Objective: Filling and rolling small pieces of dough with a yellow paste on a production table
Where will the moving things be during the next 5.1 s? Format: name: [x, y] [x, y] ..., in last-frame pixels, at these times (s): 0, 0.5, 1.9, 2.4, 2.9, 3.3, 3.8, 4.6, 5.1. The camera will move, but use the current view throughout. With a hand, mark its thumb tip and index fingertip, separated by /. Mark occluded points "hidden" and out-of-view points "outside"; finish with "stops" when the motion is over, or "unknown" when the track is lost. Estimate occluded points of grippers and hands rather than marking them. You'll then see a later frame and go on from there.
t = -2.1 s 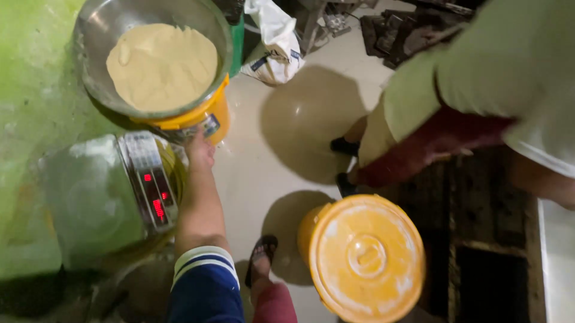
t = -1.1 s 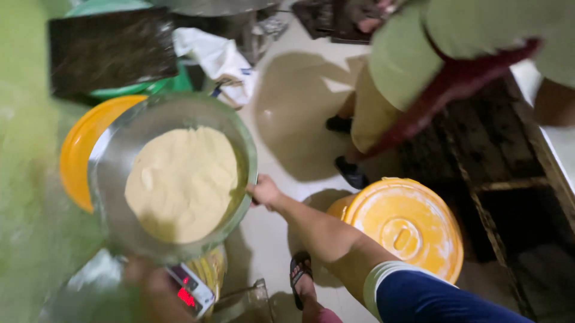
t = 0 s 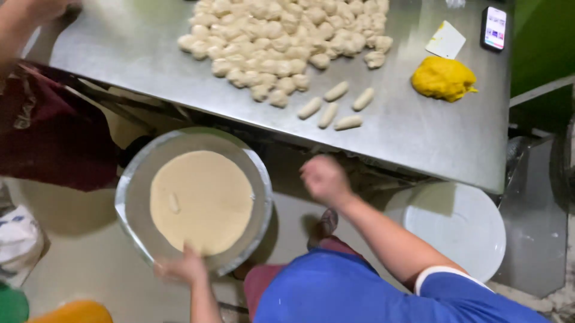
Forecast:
large metal bowl of crumbs: [194, 201] [197, 188] stops
pair of small dough rolls: [319, 111] [331, 114] hidden hidden hidden hidden hidden hidden hidden
small dough roll: [363, 99] [419, 113] hidden hidden hidden hidden hidden hidden hidden
small piece of dough: hidden hidden [320, 78] [372, 90] [426, 103] [429, 99] [402, 112] [404, 102] [395, 117]
pinch of yellow paste: hidden hidden hidden hidden [477, 104] [428, 95] [419, 100] [405, 107] [397, 115]
left hand: [190, 241]/[160, 254] [344, 119]/[327, 111] [317, 87]/[318, 73] [384, 107]/[385, 107] [426, 100]/[419, 96] [420, 104]/[428, 89] [396, 115]/[398, 110] [399, 133]/[398, 123] [389, 151]/[384, 140]
right hand: [304, 173]/[303, 169] [408, 116]/[413, 112] [304, 131]/[304, 113] [478, 92]/[485, 91] [478, 104]/[481, 84] [421, 104]/[424, 100] [406, 113]/[401, 110] [403, 136]/[404, 120] [397, 155]/[396, 145]

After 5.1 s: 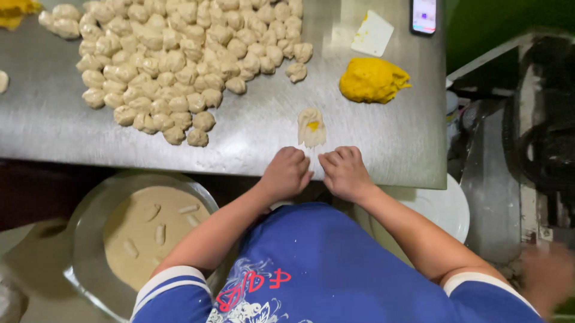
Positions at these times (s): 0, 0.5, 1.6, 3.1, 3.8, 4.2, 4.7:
small piece of dough: [311, 127] [315, 136] [343, 146] hidden hidden hidden hidden
small piece of dough: [296, 72] [296, 72] [296, 72] [322, 128] [314, 128] [309, 128] [308, 123]
left hand: [313, 166]/[306, 154] [313, 127]/[310, 114] [344, 159]/[335, 140] [331, 126]/[332, 108] [312, 143]/[312, 122] [314, 154]/[313, 143] [316, 137]/[303, 117]
right hand: [323, 166]/[321, 155] [308, 130]/[319, 118] [401, 117]/[408, 109] [338, 120]/[336, 111] [307, 145]/[313, 121] [315, 153]/[315, 138] [322, 136]/[320, 118]

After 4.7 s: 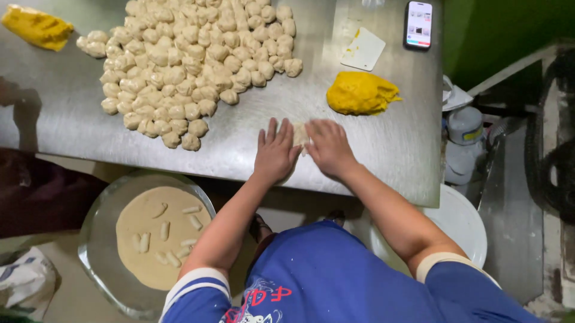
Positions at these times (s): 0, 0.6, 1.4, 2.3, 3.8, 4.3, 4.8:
small piece of dough: [300, 135] [299, 140] [306, 147] hidden hidden hidden hidden
small piece of dough: [293, 66] [293, 66] [293, 66] [294, 63] [301, 137] stops
pinch of yellow paste: hidden hidden hidden [381, 97] hidden [297, 131] [302, 131]
left hand: [299, 147]/[289, 128] [300, 134]/[290, 126] [316, 151]/[305, 127] [295, 69]/[295, 63] [298, 141]/[298, 123] [296, 161]/[296, 149] [299, 163]/[294, 154]
right hand: [306, 147]/[305, 130] [292, 138]/[302, 126] [350, 132]/[354, 128] [384, 95]/[390, 86] [292, 145]/[300, 122] [298, 168]/[299, 148] [306, 171]/[306, 156]

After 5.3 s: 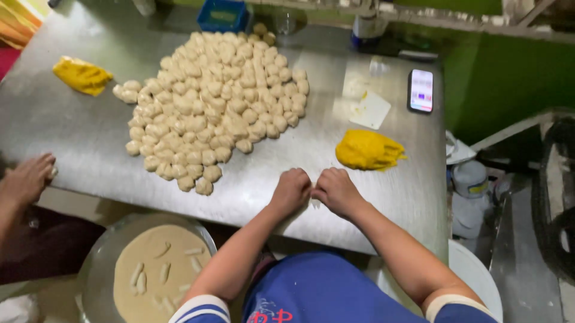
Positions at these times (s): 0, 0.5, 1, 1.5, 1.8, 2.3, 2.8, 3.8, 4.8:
small piece of dough: [314, 193] [304, 192] [312, 206] hidden hidden hidden hidden hidden hidden
small piece of dough: hidden hidden hidden hidden hidden hidden [316, 208] [295, 184] [300, 190]
pinch of yellow paste: hidden hidden hidden hidden [402, 171] [404, 244] [317, 214] hidden hidden
left hand: [310, 184]/[306, 185] [309, 189]/[306, 174] [303, 229]/[305, 204] [212, 250]/[203, 245] [257, 159]/[249, 139] unknown
right hand: [308, 189]/[318, 185] [303, 190]/[312, 176] [318, 230]/[316, 212] [371, 155]/[379, 146] [402, 173]/[411, 167] [401, 242]/[410, 237] [320, 219]/[321, 208] [299, 194]/[300, 178] [309, 210]/[309, 196]

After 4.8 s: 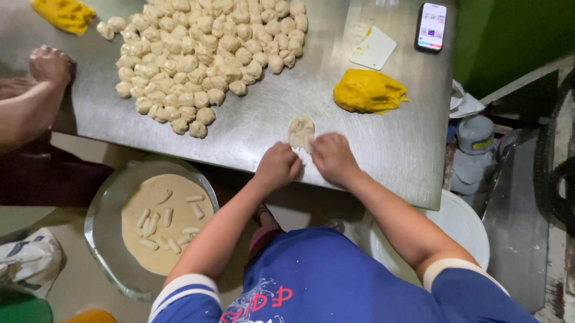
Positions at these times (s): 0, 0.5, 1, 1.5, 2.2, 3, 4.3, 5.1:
small piece of dough: [301, 134] [298, 139] [302, 134] [299, 163] hidden hidden hidden hidden
small piece of dough: hidden hidden hidden hidden hidden [309, 118] [289, 114] [290, 122]
pinch of yellow paste: hidden hidden hidden hidden [352, 106] [313, 120] hidden hidden
left hand: [300, 158]/[294, 153] [293, 128]/[294, 116] [301, 146]/[295, 127] [293, 169]/[291, 158] [239, 90]/[235, 80] [297, 102]/[311, 107] [285, 140]/[289, 125] [302, 139]/[290, 144]
right hand: [310, 154]/[309, 140] [297, 129]/[305, 117] [295, 143]/[309, 127] [380, 108]/[397, 97] [356, 99]/[361, 93] [316, 122]/[314, 104] [288, 141]/[295, 121] [303, 154]/[299, 148]

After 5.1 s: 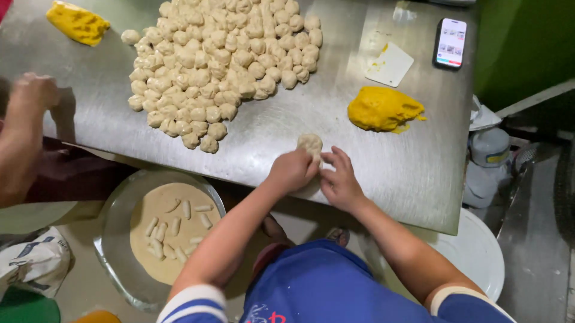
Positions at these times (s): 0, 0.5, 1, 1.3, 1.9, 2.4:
small piece of dough: [309, 146] [308, 160] [311, 149] [326, 145] hidden hidden
pinch of yellow paste: hidden hidden hidden hidden [420, 115] [392, 133]
left hand: [321, 165]/[309, 168] [308, 148]/[301, 147] [309, 159]/[309, 143] [336, 136]/[323, 116] [218, 197]/[200, 179] [281, 94]/[275, 91]
right hand: [322, 179]/[318, 173] [307, 155]/[316, 151] [304, 163]/[316, 146] [352, 159]/[355, 155] [417, 118]/[422, 117] [389, 137]/[397, 126]

